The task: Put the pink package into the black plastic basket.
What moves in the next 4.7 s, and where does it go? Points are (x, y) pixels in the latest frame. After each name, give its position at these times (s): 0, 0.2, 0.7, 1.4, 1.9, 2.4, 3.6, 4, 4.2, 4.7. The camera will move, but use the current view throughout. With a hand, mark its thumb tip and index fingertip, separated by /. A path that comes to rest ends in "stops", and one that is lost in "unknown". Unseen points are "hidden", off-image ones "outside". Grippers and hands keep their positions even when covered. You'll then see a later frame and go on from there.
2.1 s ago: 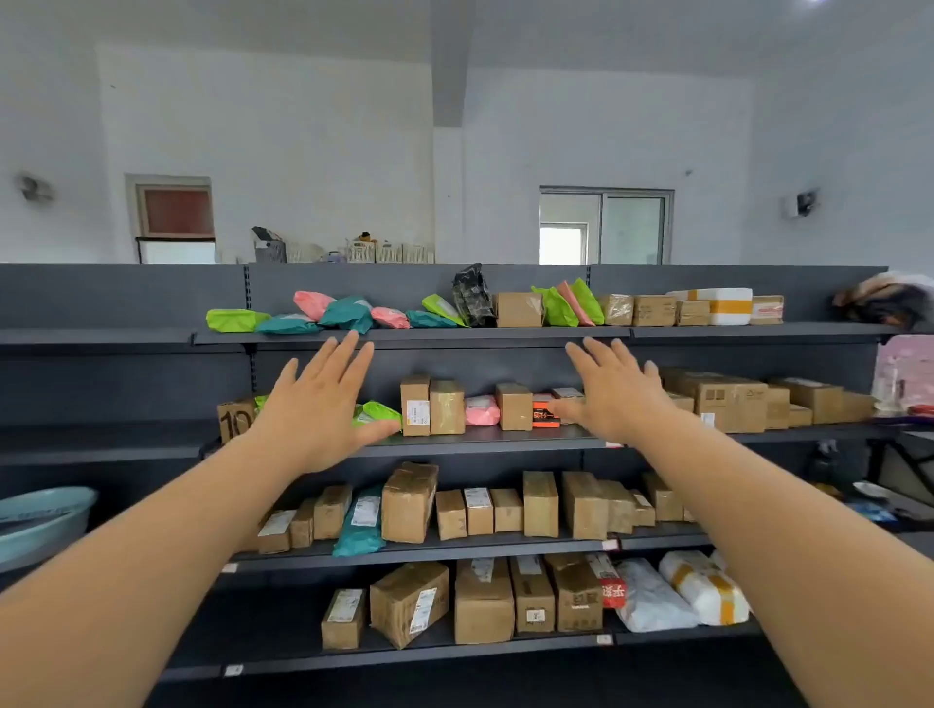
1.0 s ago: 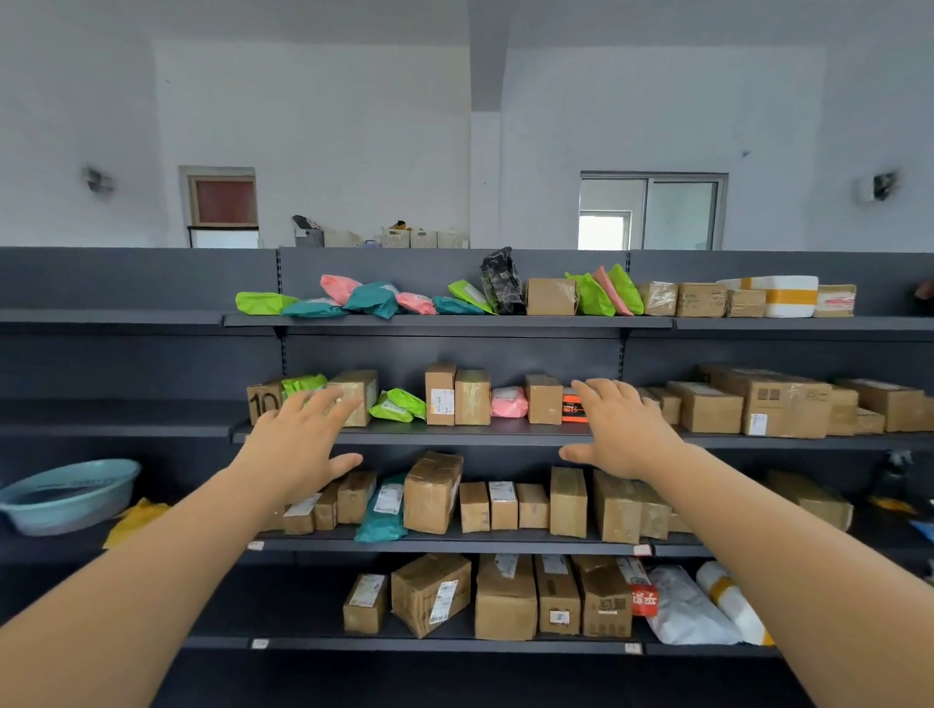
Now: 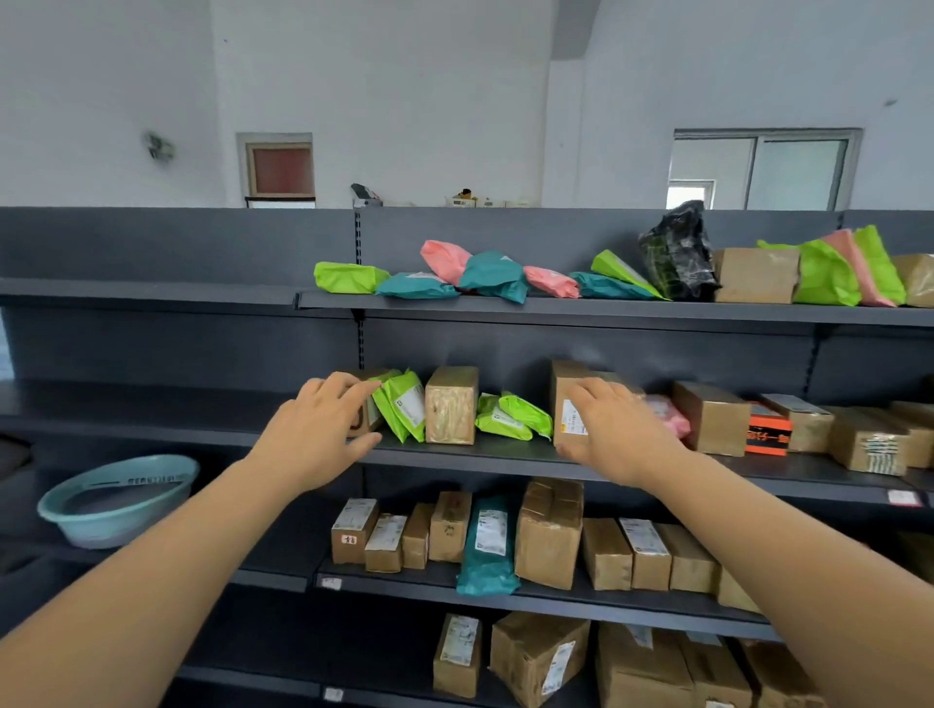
lime green mailer bag: (349, 277) (349, 277) (349, 277) (349, 277) (351, 278) (347, 258) (336, 277) stops
left hand: (384, 427)/(380, 370) (393, 398)/(389, 346) (388, 341)/(381, 301) (326, 288)/(322, 254) (344, 287)/(336, 269) (320, 288)/(322, 287) (416, 311)/(417, 284) (391, 293)/(401, 286) (385, 291)/(397, 283) (435, 280)/(414, 241)
right hand: (552, 440)/(559, 377) (538, 403)/(542, 345) (491, 358)/(491, 314) (395, 303)/(400, 262) (384, 296)/(395, 260) (375, 288)/(387, 254) (425, 283)/(429, 285) (470, 289)/(472, 262) (506, 288)/(496, 278) (522, 290)/(510, 277)

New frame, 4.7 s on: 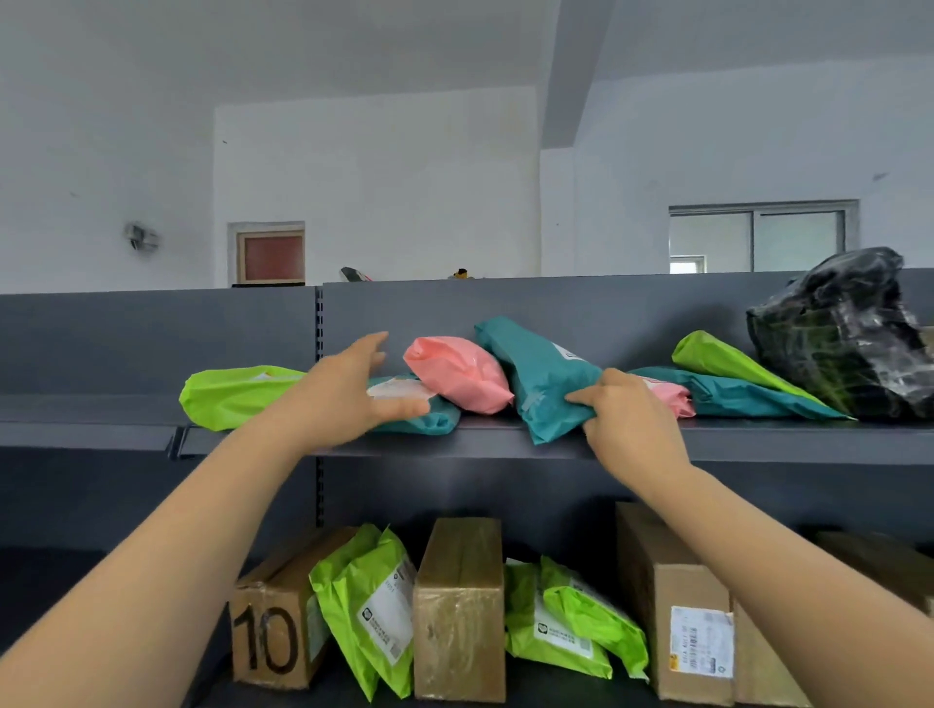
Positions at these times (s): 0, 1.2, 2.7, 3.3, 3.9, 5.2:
pink mailer bag with white label: (458, 372) (440, 336) (457, 362) stops
large teal mailer bag: (540, 378) (519, 380) (557, 359) (566, 387) (547, 366) (562, 396)
left hand: (429, 406)/(390, 330) (404, 368)/(404, 365) (589, 430)/(557, 371) (574, 477)/(502, 366) (571, 382)/(539, 342) (592, 343)/(559, 334)
right hand: (592, 413)/(564, 388) (494, 401)/(526, 340) (605, 480)/(591, 433) (594, 426)/(599, 365) (636, 400)/(636, 338) (708, 406)/(701, 400)

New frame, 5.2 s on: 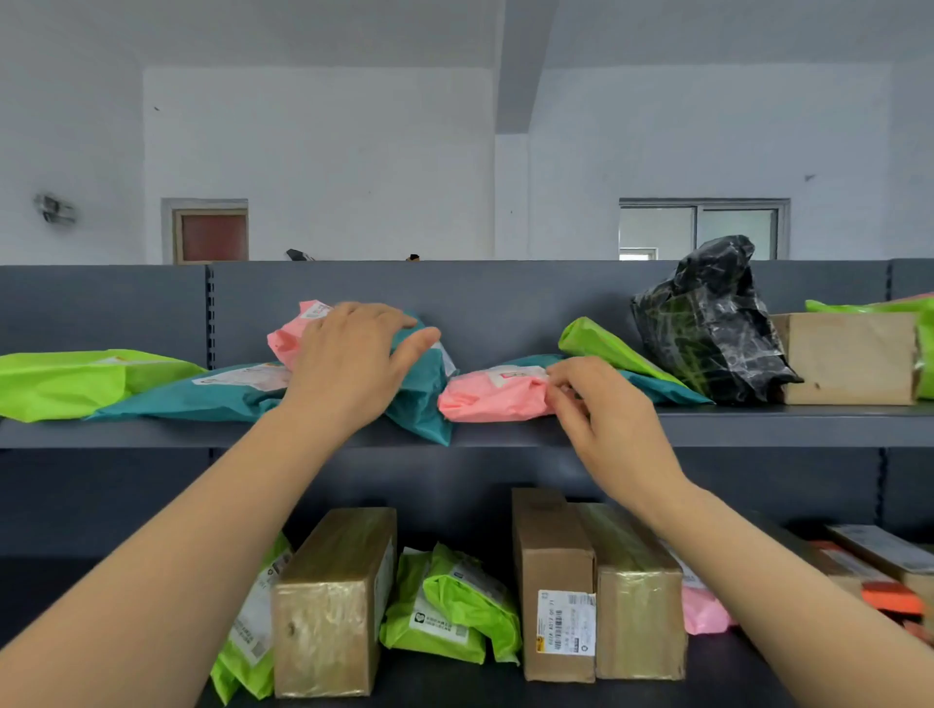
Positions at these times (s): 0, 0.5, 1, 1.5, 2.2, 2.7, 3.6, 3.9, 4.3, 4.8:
large teal mailer bag: (419, 382) (400, 359) stops
pink package with red-bordered sticker: (496, 394) (502, 401) (509, 401) (633, 421) outside hidden hidden hidden hidden hidden
left hand: (434, 326)/(414, 318) (487, 461)/(476, 401) (440, 462)/(457, 457) (611, 470)/(545, 394) outside unknown
right hand: (550, 392)/(546, 386) (536, 447)/(527, 407) (537, 418)/(538, 412) (679, 462)/(689, 433) outside unknown

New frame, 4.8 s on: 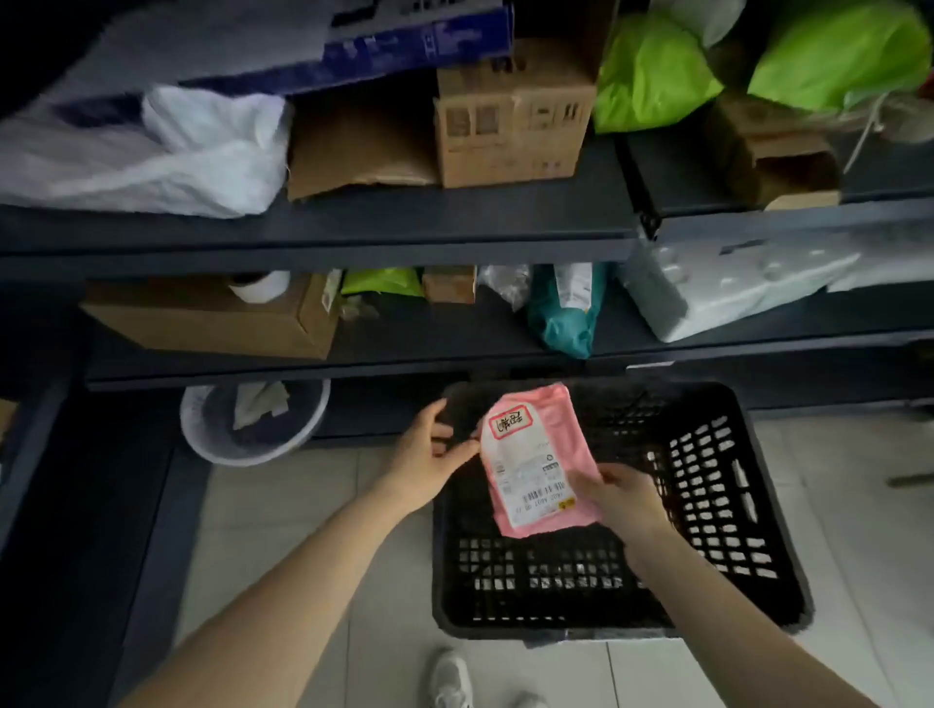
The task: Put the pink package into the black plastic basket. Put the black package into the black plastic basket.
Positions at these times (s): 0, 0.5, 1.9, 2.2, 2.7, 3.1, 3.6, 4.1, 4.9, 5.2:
pink package with red-bordered sticker: (536, 460) (501, 473) hidden hidden hidden hidden hidden hidden hidden hidden
left hand: (478, 442)/(448, 396) (443, 479)/(434, 434) unknown
right hand: (572, 476)/(573, 481) (523, 487)/(524, 490) unknown

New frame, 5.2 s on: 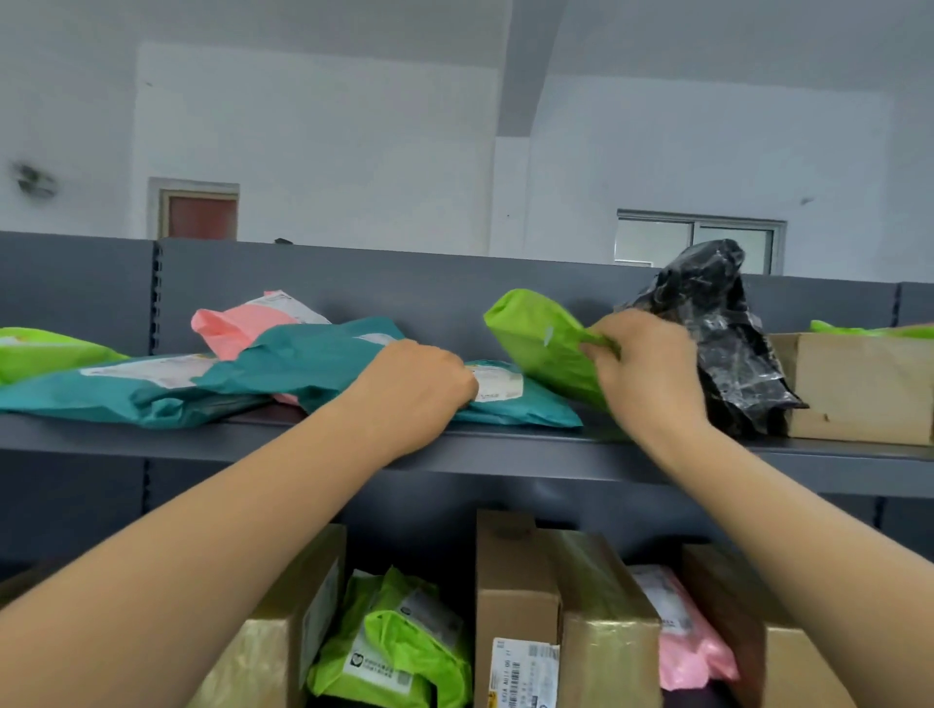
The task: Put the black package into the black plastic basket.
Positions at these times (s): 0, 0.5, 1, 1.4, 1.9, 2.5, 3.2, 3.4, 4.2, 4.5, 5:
slim teal mailer bag: (511, 397) (463, 410) (463, 410) (463, 410) (463, 410) (511, 394) (455, 387) stops
flat lime green mailer bag: (552, 346) (546, 387) (549, 387) (571, 375) (565, 351) (560, 359) (604, 393) (580, 383) (600, 378) stops
black plastic-wrapped package: (718, 336) (718, 336) (649, 346) (647, 347) (742, 358) (742, 358) (742, 358) (730, 363) (757, 351) (804, 347) outside
left hand: (457, 383)/(456, 391) (502, 336)/(446, 328) (511, 347)/(484, 327) (535, 328)/(503, 324) (519, 323)/(514, 330) (483, 399)/(444, 376) (615, 382)/(597, 333) (588, 403)/(582, 389) (591, 389)/(574, 390) (603, 342)/(584, 344) (673, 357)/(648, 327)
right hand: (591, 337)/(591, 346) (602, 462)/(546, 437) (610, 378)/(626, 286) (629, 371)/(625, 305) (568, 393)/(558, 341) (594, 369)/(579, 356) (672, 341)/(675, 290) (694, 384)/(699, 326) (719, 407)/(717, 366) (727, 412)/(729, 369) (741, 435)/(745, 383)

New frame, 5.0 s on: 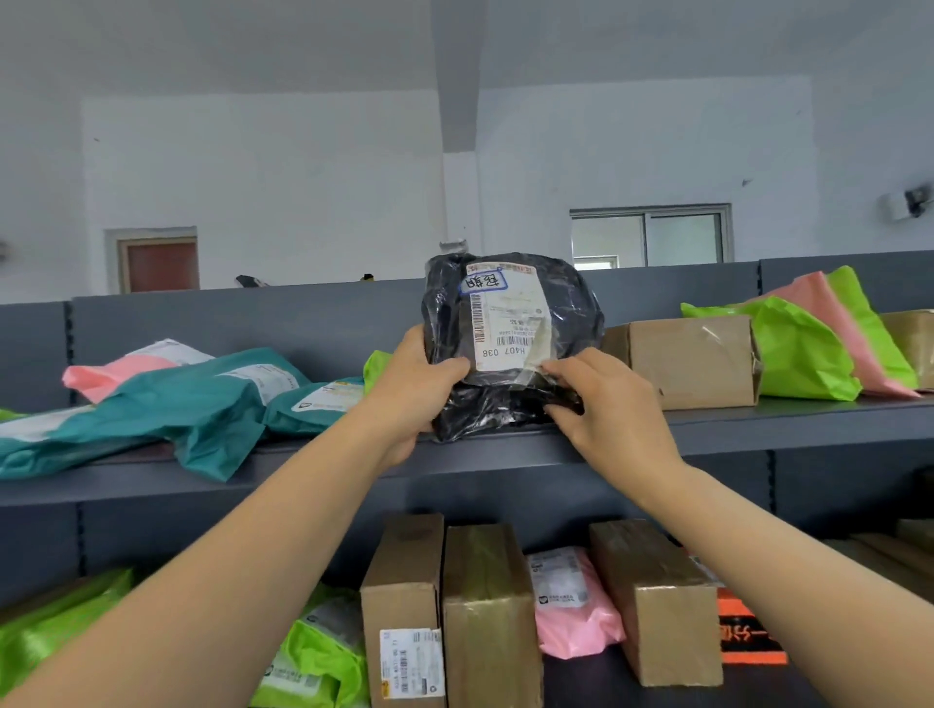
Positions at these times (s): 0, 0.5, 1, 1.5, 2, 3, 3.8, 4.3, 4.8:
left hand: (474, 360)/(462, 335) (417, 447)/(427, 375) outside unknown
right hand: (552, 419)/(546, 373) (567, 446)/(610, 323) outside unknown

